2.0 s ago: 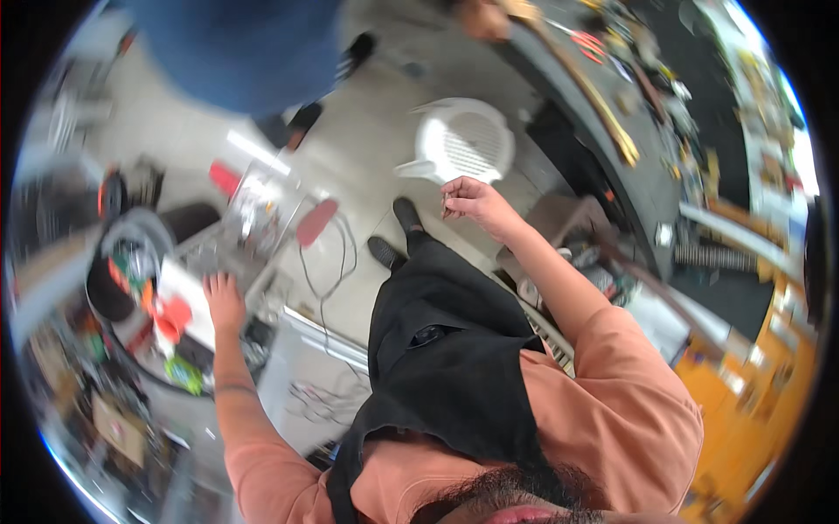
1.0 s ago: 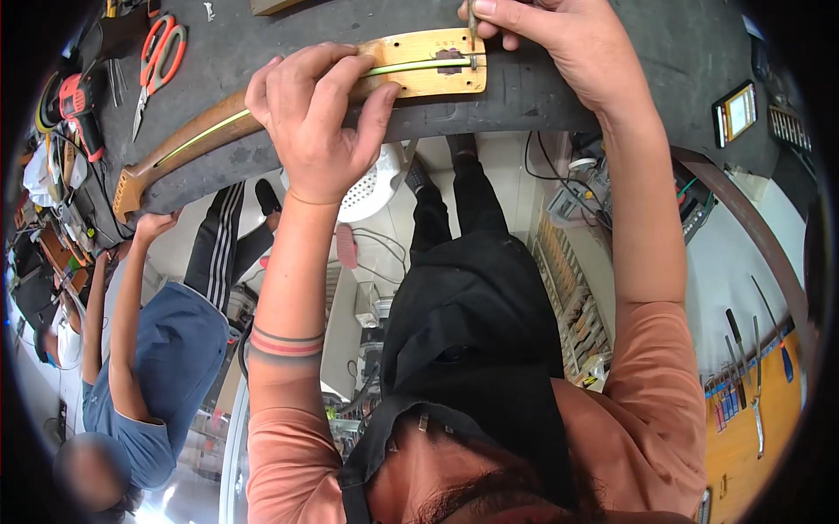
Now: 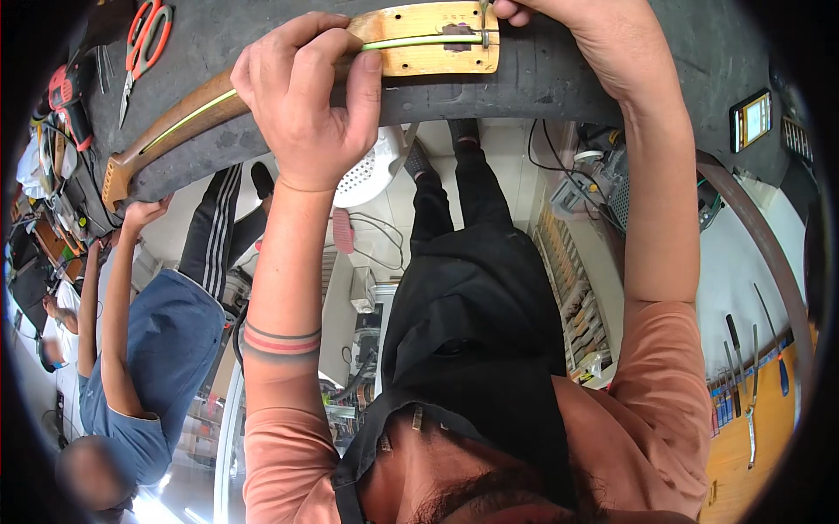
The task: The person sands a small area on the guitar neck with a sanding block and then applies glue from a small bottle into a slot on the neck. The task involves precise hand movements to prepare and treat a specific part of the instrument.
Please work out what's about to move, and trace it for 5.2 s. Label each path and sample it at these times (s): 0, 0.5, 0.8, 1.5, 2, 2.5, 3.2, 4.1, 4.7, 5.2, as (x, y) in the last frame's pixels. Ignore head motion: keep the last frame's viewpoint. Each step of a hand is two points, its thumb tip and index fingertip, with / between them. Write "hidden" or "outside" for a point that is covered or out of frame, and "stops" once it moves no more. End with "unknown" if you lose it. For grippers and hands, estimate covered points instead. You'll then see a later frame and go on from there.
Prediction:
wooden guitar neck: (295, 69) (297, 70) (297, 70) (297, 72) (295, 74) (246, 86) (204, 107) (204, 107) (227, 78) (241, 86)
small metal bit: (484, 12) (482, 13) (483, 12) (483, 7) (483, 6) outside outside (421, 293) (339, 304) (331, 243)
left hand: (370, 51)/(354, 38) (369, 52)/(355, 39) (370, 53)/(356, 38) (370, 52)/(357, 38) (368, 52)/(357, 39) (377, 62)/(354, 45) (374, 336)/(372, 333) (387, 348)/(362, 317) (339, 323)/(336, 313) (249, 190)/(245, 182)
right hand: outside outside outside outside outside outside outside (445, 291)/(441, 261) (460, 47)/(486, 29) (503, 39)/(522, 31)

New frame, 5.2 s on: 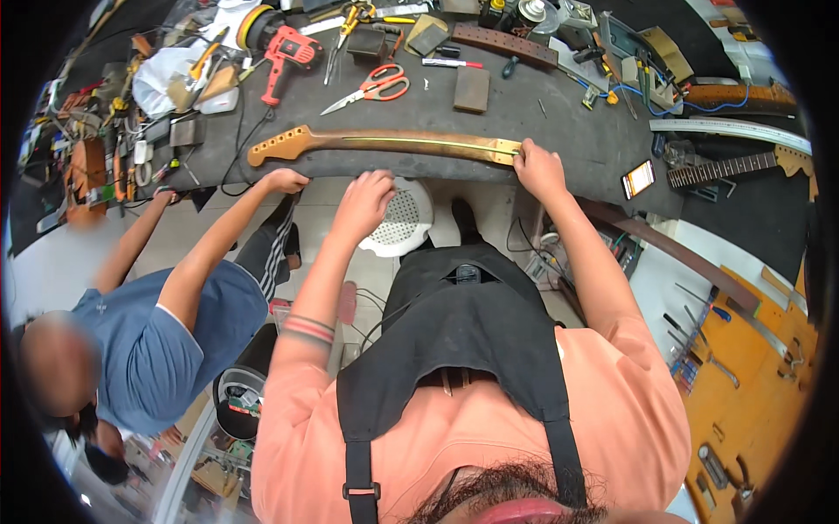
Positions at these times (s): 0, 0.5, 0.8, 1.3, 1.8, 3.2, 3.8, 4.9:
green truss rod: (419, 140) (419, 140) (419, 140) (419, 140) (419, 140) (376, 139) stops
small metal bit: (439, 231) (440, 200) (416, 212) (436, 193) hidden (276, 107) (272, 108) hidden
left hand: (392, 195)/(390, 191) (429, 204)/(427, 198) (407, 216)/(404, 209) (427, 197)/(425, 192) (282, 127)/(276, 124) (275, 114)/(269, 113) (269, 116)/(264, 114) (331, 165)/(328, 166)
right hand: (517, 157)/(524, 154) (491, 151)/(495, 148) (493, 152)/(497, 151) (489, 149)/(494, 150) (489, 152)/(489, 147) (416, 144)/(419, 137) (424, 151)/(428, 143) (513, 174)/(505, 157)

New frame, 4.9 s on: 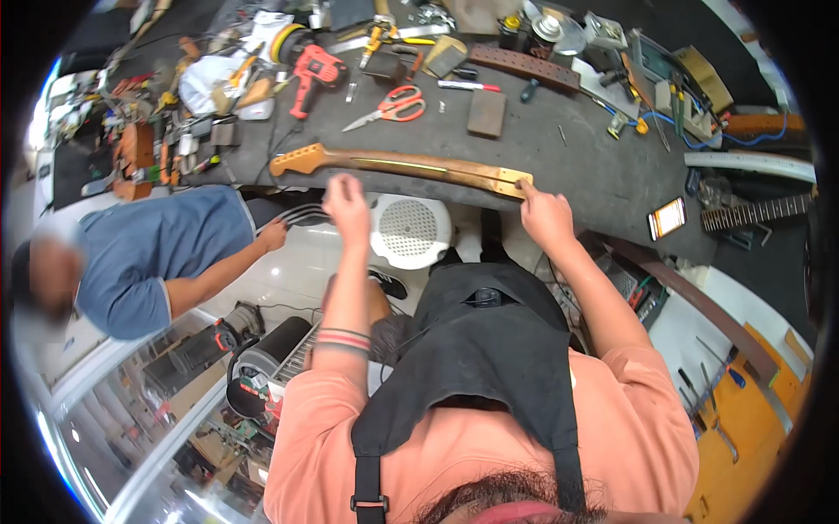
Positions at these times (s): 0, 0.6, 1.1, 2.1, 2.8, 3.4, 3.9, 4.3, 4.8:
small metal bit: hidden (489, 222) (508, 231) (524, 251) (524, 170) (523, 173) (523, 173) (546, 176) (525, 141)
left hand: (352, 178)/(350, 179) (480, 239)/(475, 235) (512, 252)/(505, 246) (519, 268)/(512, 265) (506, 261)/(501, 242) (497, 263)/(492, 244) stops
right hand: (530, 205)/(525, 187) (500, 216)/(492, 209) (520, 238)/(508, 233) (535, 250)/(529, 244) (530, 172)/(526, 167) (529, 172)/(525, 166) (530, 175)/(527, 168) (549, 169)/(545, 168) (564, 165)/(567, 149)

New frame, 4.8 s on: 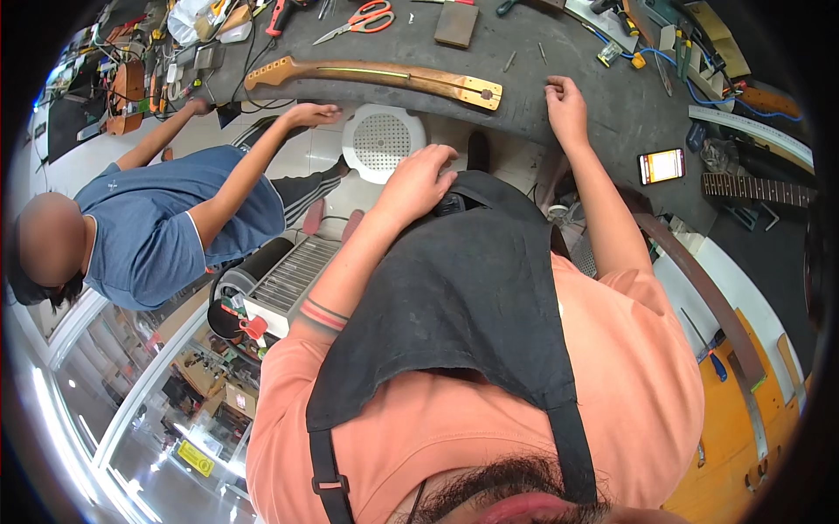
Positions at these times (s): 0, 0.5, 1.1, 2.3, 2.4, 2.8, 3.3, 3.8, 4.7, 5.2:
left hand: (453, 174)/(453, 156) (460, 116)/(492, 98) (463, 105)/(484, 99) (473, 107)/(485, 84) (473, 107)/(485, 84) (472, 108)/(484, 86) (474, 106)/(494, 93) (359, 145)/(361, 136) (448, 159)/(445, 139) (464, 135)/(462, 123)
right hand: (550, 89)/(555, 74) (571, 86)/(582, 70) (581, 91)/(590, 75) unknown

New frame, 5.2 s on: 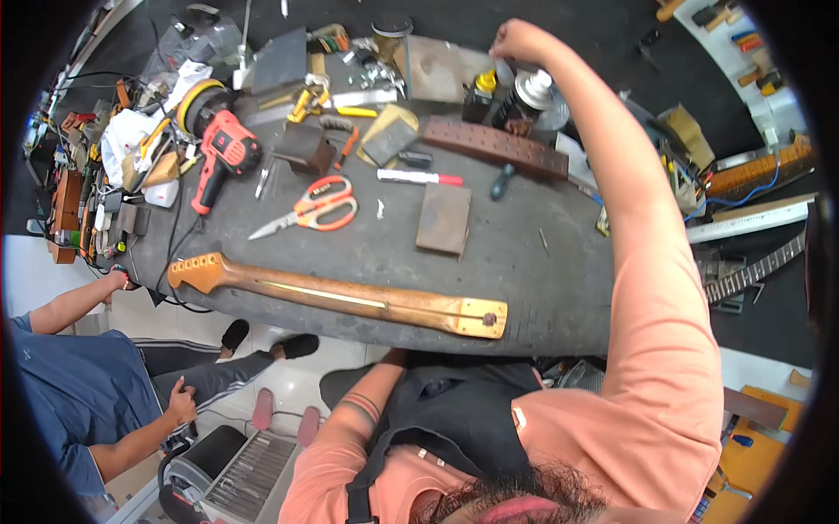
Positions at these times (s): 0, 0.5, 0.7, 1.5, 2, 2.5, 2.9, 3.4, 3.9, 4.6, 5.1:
grey-brown sanding block: (443, 219) (443, 219) (443, 219) (443, 219) (437, 246) (486, 340) (484, 333) (497, 331) (490, 330) (489, 333) (487, 339)
left hand: (422, 330)/(417, 315) (385, 382)/(385, 378) (418, 367)/(422, 357) (422, 214)/(399, 194) (440, 256)/(416, 216) (471, 346)/(475, 308) (472, 340)/(471, 304) (484, 341)/(483, 303) (475, 343)/(478, 304) (477, 349)/(487, 318) (480, 357)/(485, 328)

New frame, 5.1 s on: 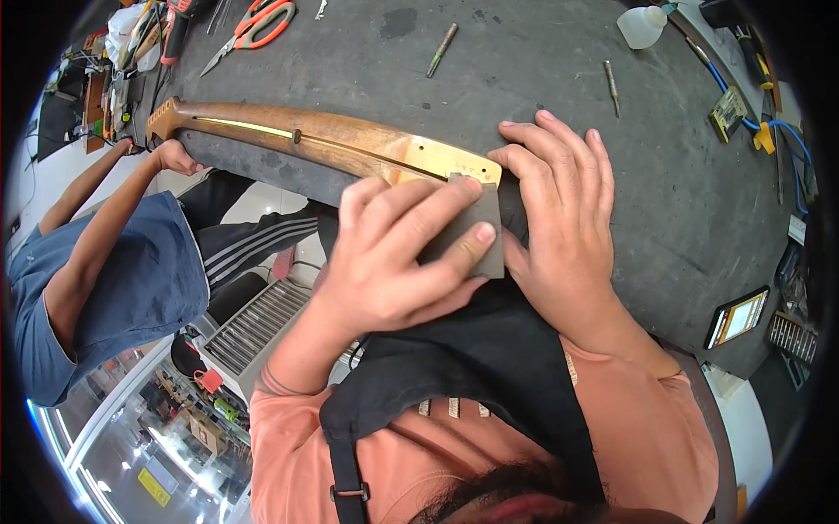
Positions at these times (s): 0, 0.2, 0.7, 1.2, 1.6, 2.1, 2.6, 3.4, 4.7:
grey-brown sanding block: (465, 228) (467, 227) (470, 224) (445, 194) (460, 226) (439, 222) (406, 198) (472, 227) (451, 226)
left hand: (453, 255)/(462, 205) (456, 256)/(463, 204) (462, 257)/(476, 207) (450, 238)/(467, 190) (446, 252)/(455, 204) (444, 261)/(455, 217) (435, 259)/(446, 216) (452, 245)/(463, 196) (442, 247)/(452, 203)

